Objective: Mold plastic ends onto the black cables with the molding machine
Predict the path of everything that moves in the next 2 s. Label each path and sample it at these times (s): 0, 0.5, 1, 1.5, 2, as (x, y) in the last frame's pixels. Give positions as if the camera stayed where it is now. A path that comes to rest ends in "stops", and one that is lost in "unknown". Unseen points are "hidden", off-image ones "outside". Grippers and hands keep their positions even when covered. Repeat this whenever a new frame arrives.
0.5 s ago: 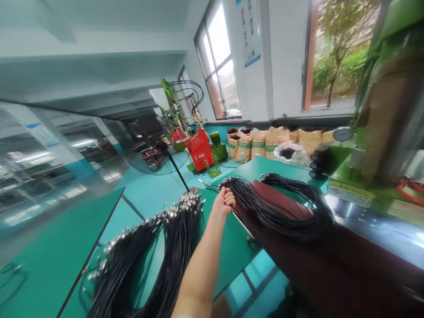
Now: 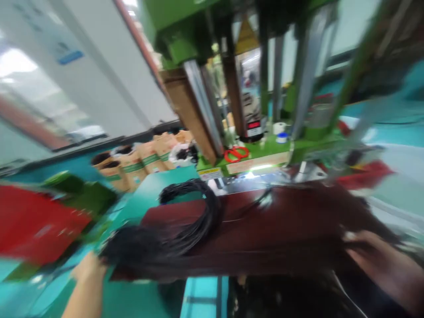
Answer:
small bunch of black cables: (225, 263) (307, 252) (348, 254) (346, 254) (349, 236)

